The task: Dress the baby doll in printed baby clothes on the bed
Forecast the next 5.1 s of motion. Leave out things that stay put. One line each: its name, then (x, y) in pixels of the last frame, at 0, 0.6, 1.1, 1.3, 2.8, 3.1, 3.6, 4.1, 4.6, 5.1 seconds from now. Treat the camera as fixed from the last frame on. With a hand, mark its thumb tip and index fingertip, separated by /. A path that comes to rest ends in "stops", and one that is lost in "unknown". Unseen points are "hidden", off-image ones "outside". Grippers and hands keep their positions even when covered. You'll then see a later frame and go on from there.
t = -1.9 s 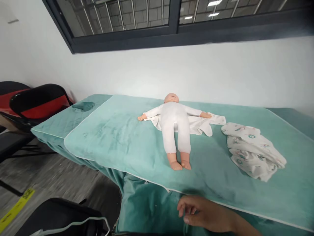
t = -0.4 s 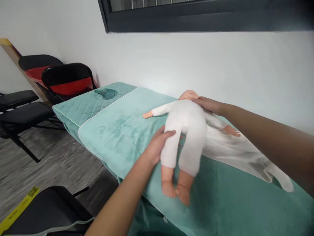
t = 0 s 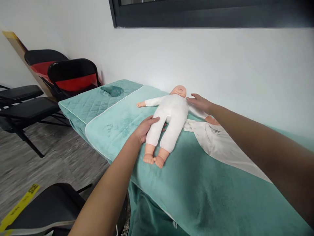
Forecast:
plain white baby garment: (221, 143) (242, 161) outside outside hidden hidden hidden hidden hidden hidden
printed baby shirt: outside outside outside outside outside outside outside outside (301, 197) (280, 186)
left hand: (162, 119)/(163, 117) (171, 194)/(181, 182) (269, 228)/(263, 225) outside/(283, 223) unknown
right hand: (188, 99)/(191, 98) (236, 177)/(238, 180) outside/(295, 231) outside/(286, 235) outside outside unknown

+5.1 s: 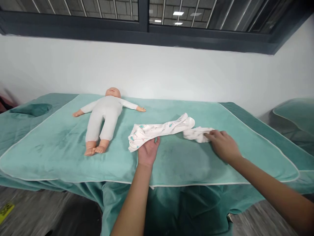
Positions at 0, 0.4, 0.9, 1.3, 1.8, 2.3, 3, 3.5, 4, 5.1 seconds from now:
printed baby shirt: (159, 131) (160, 132) (162, 134) (179, 137) (167, 146) (163, 136) (157, 120) (156, 119) (157, 121) (156, 118)
printed baby pants: (199, 134) (231, 140) stops
left hand: (141, 133)/(146, 126) (138, 153)/(141, 148) (142, 144)/(145, 139) (142, 119)/(143, 119) (130, 130)/(128, 131) (151, 124)/(153, 120) (149, 118)/(147, 114) (148, 119)/(148, 112) (149, 119)/(147, 115) (149, 131)/(150, 128)
right hand: (214, 140)/(206, 135) (201, 142)/(195, 132) (177, 136)/(174, 134) (198, 114)/(194, 116) (209, 125)/(201, 123) (171, 121)/(167, 119) (162, 117)/(163, 112) (161, 118)/(163, 109) (159, 117)/(160, 115) (152, 124)/(155, 117)

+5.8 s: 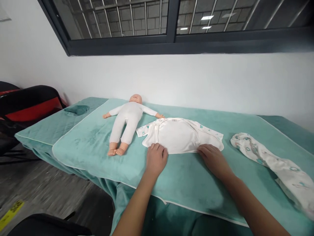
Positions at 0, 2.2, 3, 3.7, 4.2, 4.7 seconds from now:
baby doll: (130, 115) (173, 127) (181, 138) stops
printed baby shirt: (178, 136) (178, 136) (149, 131) (158, 134) (159, 130) (160, 128)
right hand: (199, 152)/(198, 152) (165, 104)/(166, 107) (151, 130)/(151, 127) (156, 124)/(159, 123) (156, 125)/(161, 124) (167, 116)/(166, 117)

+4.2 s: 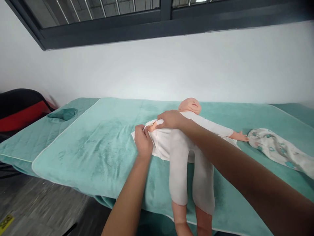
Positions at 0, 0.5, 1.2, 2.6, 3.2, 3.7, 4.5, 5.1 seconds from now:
baby doll: (189, 141) (188, 139) (188, 134) (178, 135) (171, 139) (170, 137) (175, 138) (176, 140)
printed baby shirt: (161, 142) (163, 137) (159, 130) (209, 143) (198, 144) (197, 144) (201, 131) (179, 132)
left hand: (146, 129)/(147, 128) (162, 133)/(162, 130) (175, 115)/(177, 117) (208, 117)/(211, 109) (194, 116)/(199, 115) (189, 113)/(193, 111) (203, 113)/(204, 110) (158, 116)/(160, 115)
right hand: (156, 127)/(162, 125) (168, 116)/(167, 116) (203, 122)/(201, 119) (200, 132)/(200, 130) (216, 127)/(213, 130) (209, 129)/(210, 131) (216, 127)/(209, 112) (207, 129)/(200, 123)

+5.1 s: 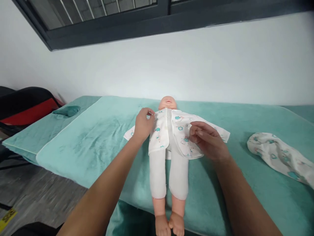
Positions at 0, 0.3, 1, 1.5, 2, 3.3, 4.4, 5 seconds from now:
baby doll: (168, 139) (168, 139) (168, 139) (168, 139) (168, 139) (168, 139) hidden (176, 141)
printed baby shirt: (172, 133) (162, 134) (151, 137) (157, 138) (164, 135) (176, 128) stops
printed baby pants: (282, 157) (282, 157) (282, 157) (282, 157) (282, 157) (282, 157) (242, 171) (191, 200)
left hand: (151, 116)/(153, 115) (132, 136)/(134, 128) (120, 132)/(125, 125) (124, 129)/(125, 128) (123, 128)/(124, 126) (147, 155)/(149, 146) unknown
right hand: (197, 133)/(191, 126) (185, 136)/(184, 132) (183, 155)/(184, 159) (175, 126)/(174, 123) (168, 113)/(167, 110) (212, 156)/(206, 150) (263, 153)/(242, 140) (175, 196)/(171, 145)

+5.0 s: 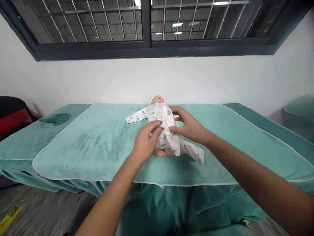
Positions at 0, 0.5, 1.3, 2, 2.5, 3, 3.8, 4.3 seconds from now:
printed baby pants: (174, 136) (165, 149) (169, 156) (169, 149) (177, 173) (181, 175) (173, 158) (166, 142)
left hand: (162, 127)/(165, 126) (143, 97)/(142, 101) (165, 117)/(160, 117) (161, 129)/(158, 121) (174, 155)/(172, 148) (178, 172)/(178, 163) (179, 140)/(177, 139) (167, 122)/(171, 121)
right hand: (167, 129)/(163, 113) (184, 104)/(177, 113) (164, 115)/(167, 117) (169, 130)/(161, 127) (174, 135)/(164, 135) (180, 148)/(171, 150) (177, 143)/(173, 142) (176, 132)/(170, 131)

